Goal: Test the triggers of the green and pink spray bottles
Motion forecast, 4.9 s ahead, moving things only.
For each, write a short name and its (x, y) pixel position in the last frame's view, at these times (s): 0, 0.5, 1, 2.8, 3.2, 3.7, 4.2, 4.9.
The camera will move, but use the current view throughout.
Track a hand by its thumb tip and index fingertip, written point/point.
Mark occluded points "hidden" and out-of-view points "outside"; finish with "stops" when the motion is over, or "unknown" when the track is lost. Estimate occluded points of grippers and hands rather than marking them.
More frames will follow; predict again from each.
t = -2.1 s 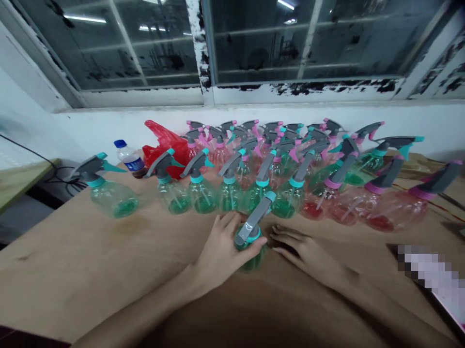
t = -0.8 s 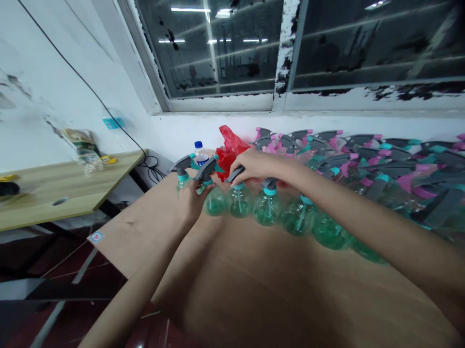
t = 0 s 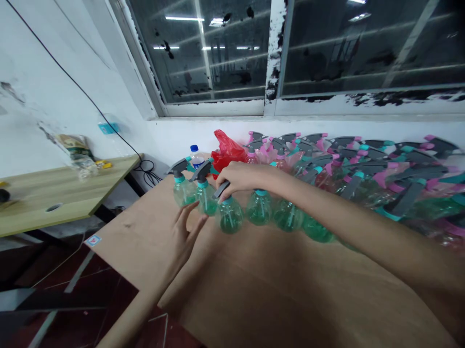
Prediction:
green spray bottle with grey and teal trigger: (229, 208) (275, 252) (348, 280) (334, 256) (332, 256) (329, 257) (333, 256) (337, 258)
left hand: (205, 214)/(202, 203) (286, 272)/(273, 240) (400, 338)/(349, 258) (354, 253)/(384, 240) (352, 253)/(384, 241) (345, 252)/(381, 237) (364, 248)/(381, 240) (371, 247)/(373, 253)
right hand: (220, 202)/(222, 196) (277, 267)/(271, 237) (415, 312)/(378, 252) (365, 321)/(345, 278) (363, 310)/(349, 273) (367, 306)/(354, 272) stops

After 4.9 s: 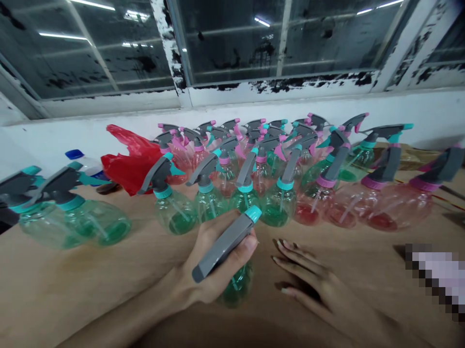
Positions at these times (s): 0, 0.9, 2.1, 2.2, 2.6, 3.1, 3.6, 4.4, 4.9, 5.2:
left hand: (253, 239)/(259, 245) (252, 241)/(264, 225) (247, 249)/(262, 237) (248, 246)/(265, 231) (248, 245)/(265, 236) (241, 254)/(267, 232) (242, 255)/(262, 247) (246, 240)/(262, 224) (240, 250)/(265, 229) (241, 249)/(260, 233)

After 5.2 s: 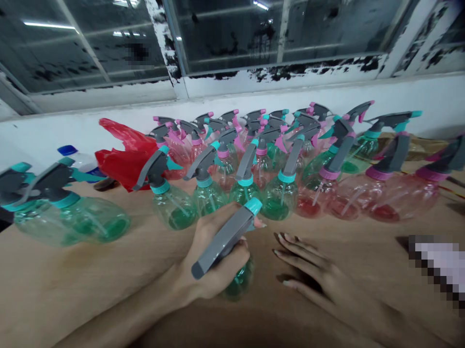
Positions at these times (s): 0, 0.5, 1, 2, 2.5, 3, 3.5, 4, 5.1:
green spray bottle with grey and teal trigger: (232, 257) (231, 258) (232, 254) (233, 261) (235, 259) (234, 261) (233, 262) (136, 253) (131, 209)
green spray bottle with grey and teal trigger: (169, 196) (169, 196) (169, 196) (169, 196) (169, 196) (169, 196) (169, 196) (169, 196) (162, 215)
left hand: (241, 243)/(262, 228) (241, 245)/(257, 240) (237, 244)/(263, 216) (244, 249)/(265, 241) (249, 245)/(269, 237) unknown
right hand: (292, 281)/(276, 252) (292, 282)/(276, 253) (292, 282)/(276, 253) (291, 281)/(277, 253) (292, 282)/(277, 252) (291, 283)/(276, 252) (289, 289)/(274, 251) (201, 218)/(197, 206) (115, 201)/(140, 196)

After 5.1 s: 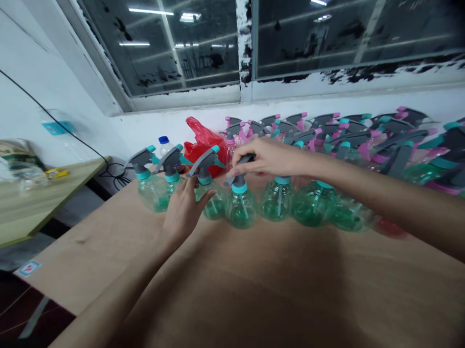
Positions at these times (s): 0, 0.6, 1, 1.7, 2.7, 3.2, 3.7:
green spray bottle with grey and teal trigger: (240, 196) (243, 215) (245, 223) (305, 261) (291, 237) (286, 236) hidden
left hand: (214, 190)/(204, 182) (208, 202)/(196, 184) (212, 200)/(200, 183) (362, 266)/(350, 224) (326, 225)/(342, 200) (312, 221)/(318, 212) unknown
right hand: (230, 175)/(236, 176) (233, 200)/(240, 198) (233, 207)/(246, 206) (333, 251)/(323, 245) (361, 272)/(344, 243) (359, 275)/(343, 247) (360, 275)/(343, 246)

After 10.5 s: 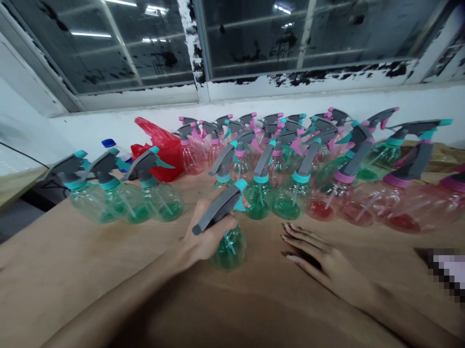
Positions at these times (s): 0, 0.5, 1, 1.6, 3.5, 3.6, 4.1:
green spray bottle with grey and teal trigger: (226, 232) (225, 232) (225, 234) (227, 238) (183, 190) stops
green spray bottle with grey and teal trigger: (224, 179) (224, 179) (224, 179) (224, 179) (220, 192) (220, 196) (210, 264)
right hand: (294, 258)/(283, 236) (294, 259)/(283, 238) (293, 259)/(282, 238) (293, 259)/(282, 238) (214, 193)/(225, 181) (213, 198)/(226, 185) (212, 275)/(217, 240)

